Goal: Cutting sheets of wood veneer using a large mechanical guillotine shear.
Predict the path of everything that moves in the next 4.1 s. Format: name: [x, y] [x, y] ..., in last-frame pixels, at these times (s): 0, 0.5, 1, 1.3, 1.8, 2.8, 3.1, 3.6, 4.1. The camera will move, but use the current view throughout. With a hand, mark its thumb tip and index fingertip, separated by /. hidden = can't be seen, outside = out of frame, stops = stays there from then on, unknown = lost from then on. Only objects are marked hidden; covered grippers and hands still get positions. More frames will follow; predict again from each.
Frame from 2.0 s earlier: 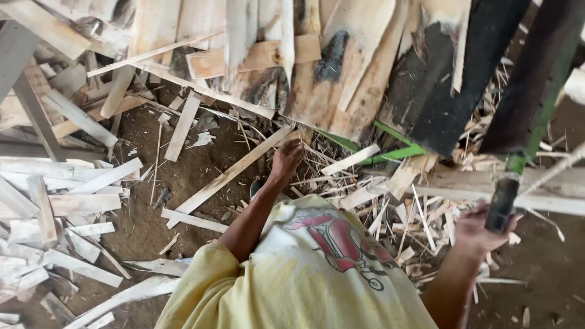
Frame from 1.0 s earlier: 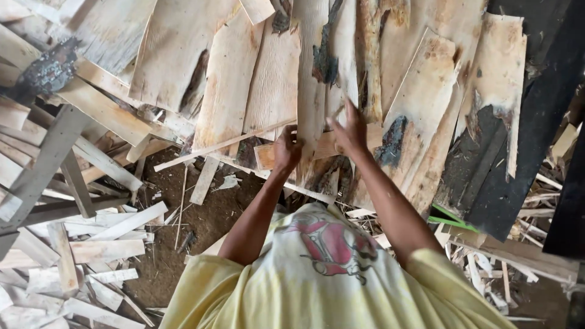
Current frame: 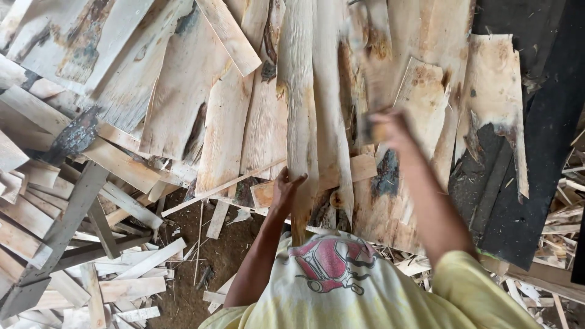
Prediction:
long pale veneer strip with yellow stain: [300, 101] [331, 106] [338, 90] [393, 98] [402, 86] [367, 107] stops
veneer sheet with tapered neck: [229, 110] [229, 110] [229, 110] [229, 110] [235, 103] [247, 125] [247, 125] [251, 126] [275, 92]
short tan veneer slat: [320, 179] [320, 179] [320, 179] [320, 179] [320, 179] [310, 194] [318, 197] [318, 200] [325, 206]
long thin wood sliver: [229, 186] [229, 186] [229, 186] [229, 186] [229, 186] [278, 206] [306, 202] [322, 194] [336, 169]
left hand: [306, 176]/[285, 167] [327, 173]/[321, 151] [338, 166]/[331, 147] [264, 143]/[233, 132] [251, 144]/[241, 144] [251, 147]/[258, 149] [237, 143]/[238, 139] [255, 147]/[259, 141] [292, 126]/[288, 112]
right hand: [371, 115]/[370, 112] [422, 133]/[446, 104] [346, 120]/[348, 101] [419, 94]/[416, 68] [411, 139]/[417, 130] [327, 154]/[323, 146] [343, 160]/[341, 154] [326, 181]/[325, 165] [301, 193]/[290, 167]

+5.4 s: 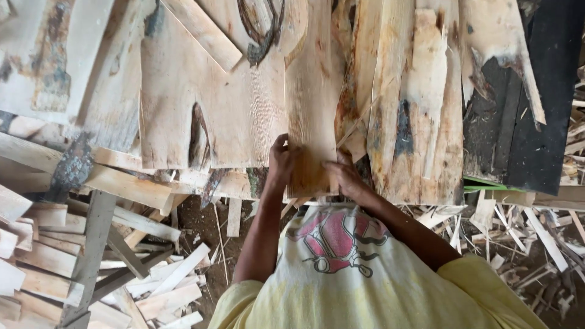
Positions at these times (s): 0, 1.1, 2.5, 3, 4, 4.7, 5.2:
veneer sheet with tapered neck: [311, 101] [318, 143] [428, 132] [447, 125] [423, 117] [426, 113] [441, 120]
left hand: [299, 145]/[294, 136] [249, 209]/[252, 187] [343, 131]/[331, 118] [372, 111]/[365, 103] [365, 109]/[361, 102] [383, 136]/[383, 117] [399, 140]/[389, 106]
right hand: [323, 162]/[321, 150] [338, 145]/[339, 138] [498, 186]/[487, 173] outside [524, 224]/[538, 211] [567, 225]/[578, 209] [578, 226]/outside

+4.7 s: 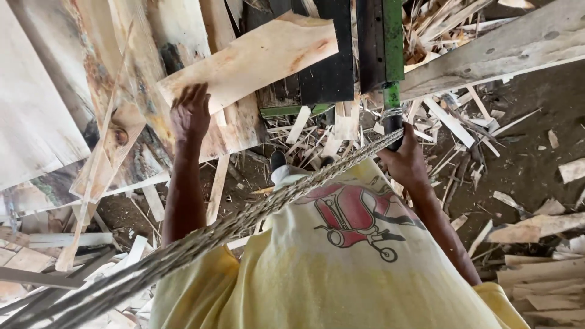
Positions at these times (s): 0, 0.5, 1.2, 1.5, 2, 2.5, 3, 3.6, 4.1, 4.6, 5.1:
green guillotine blade arm with black handle: [388, 41] [392, 42] [395, 36] [396, 37] [379, 43] [382, 41] [368, 49] [373, 36] [382, 35] [383, 39] [368, 45]
veneer sheet with tapered neck: [251, 62] [264, 65] [306, 45] [320, 43] [330, 45] [334, 46] [335, 47] [286, 44] [284, 41] [327, 42] [329, 47]
left hand: [215, 105]/[205, 85] [227, 107]/[202, 72] [303, 79]/[295, 72] [317, 59]/[305, 61] [320, 42]/[307, 40] [319, 39]/[306, 36] [316, 40]/[312, 40] [316, 82]/[282, 59] [273, 68]/[278, 72] [312, 69]/[302, 43] [316, 55]/[309, 28]
right hand: [381, 150]/[392, 128] [382, 151]/[396, 127] [386, 147]/[399, 119] [387, 147]/[402, 116] [374, 148]/[390, 119] [381, 145]/[398, 114] [362, 148]/[373, 128] [369, 146]/[382, 124] [377, 149]/[388, 128] [373, 153]/[393, 115] [364, 152]/[385, 118]

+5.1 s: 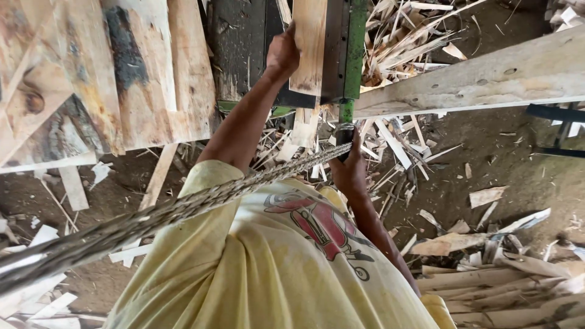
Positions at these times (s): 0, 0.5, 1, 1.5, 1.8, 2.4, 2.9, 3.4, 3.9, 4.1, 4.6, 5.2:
green guillotine blade arm with black handle: [352, 50] [346, 52] [352, 53] [335, 50] [336, 50] [337, 50] [363, 42] [315, 69] stops
veneer sheet with tapered neck: [309, 44] [312, 45] [312, 48] [304, 42] [298, 42] [171, 3] outside stops
veneer offcut with curved notch: hidden hidden hidden hidden hidden hidden hidden [381, 83] [385, 79] [389, 78] [417, 48] outside
left hand: [297, 49]/[293, 19] [294, 40]/[297, 6] [292, 37]/[291, 12] [284, 39]/[283, 7] [288, 47]/[284, 36] [195, 34]/[166, 11] [286, 47]/[275, 29] [288, 51]/[274, 35] [294, 51]/[277, 32] [295, 54]/[278, 35] [297, 55]/[280, 37] [313, 41]/[300, 20]
right hand: [332, 157]/[356, 127] [328, 157]/[352, 125] [337, 154]/[357, 125] [319, 153]/[342, 128] [316, 154]/[339, 128] [318, 141]/[344, 112] [356, 135]/[362, 110] [327, 95]/[335, 87] [330, 85]/[342, 77] [338, 79]/[349, 72] [379, 17]/[380, 19] outside

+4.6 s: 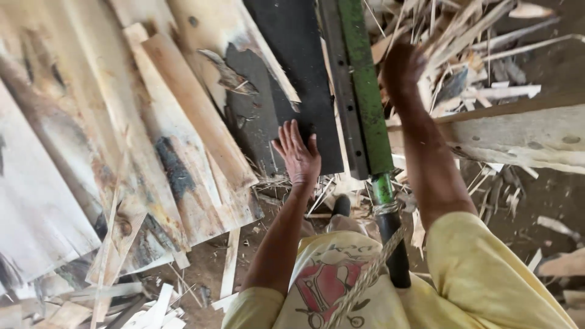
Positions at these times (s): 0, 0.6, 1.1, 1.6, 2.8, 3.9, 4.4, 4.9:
green guillotine blade arm with black handle: [362, 87] [362, 87] [362, 87] [345, 118] [329, 172] [336, 172] [304, 237] outside
veneer offcut with curved notch: [452, 77] [569, 4] [248, 64] [236, 122] [306, 93] [335, 96] [306, 106] [296, 145]
left hand: [310, 133]/[289, 121] [317, 134]/[299, 114] [284, 138]/[279, 123] [295, 180]/[272, 151] [315, 133]/[298, 109] [328, 117]/[314, 94] [304, 127]/[291, 107] [309, 197]/[298, 177]
right hand: [396, 45]/[399, 45] outside [388, 193]/[387, 167] [410, 243]/[387, 215] [363, 242]/[382, 201] [365, 209]/[375, 187] [358, 221]/[374, 192] [375, 218]/[376, 198]

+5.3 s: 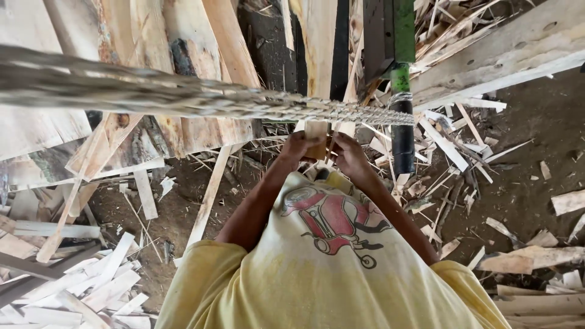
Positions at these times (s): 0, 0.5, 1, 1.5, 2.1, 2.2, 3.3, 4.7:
green guillotine blade arm with black handle: [398, 37] [398, 37] [398, 37] [398, 37] [383, 8] [381, 3] [375, 22] [391, 38]
veneer offcut with curved notch: [320, 59] [311, 42] [316, 38] [331, 24] [317, 47] [321, 47] [267, 39] [307, 75]
left hand: [321, 137]/[319, 137] [312, 131]/[312, 132] [317, 148]/[318, 149] [334, 104]/[335, 90] [315, 101]/[311, 91] [315, 100]/[310, 88] [230, 80]/[228, 86] [307, 150]/[300, 140]
right hand: [337, 134]/[331, 135] [339, 184]/[350, 187] [330, 137]/[327, 135] [330, 136]/[334, 113] [409, 130]/[388, 118] [402, 139]/[392, 108] [380, 138]/[365, 129] [349, 132]/[352, 124]

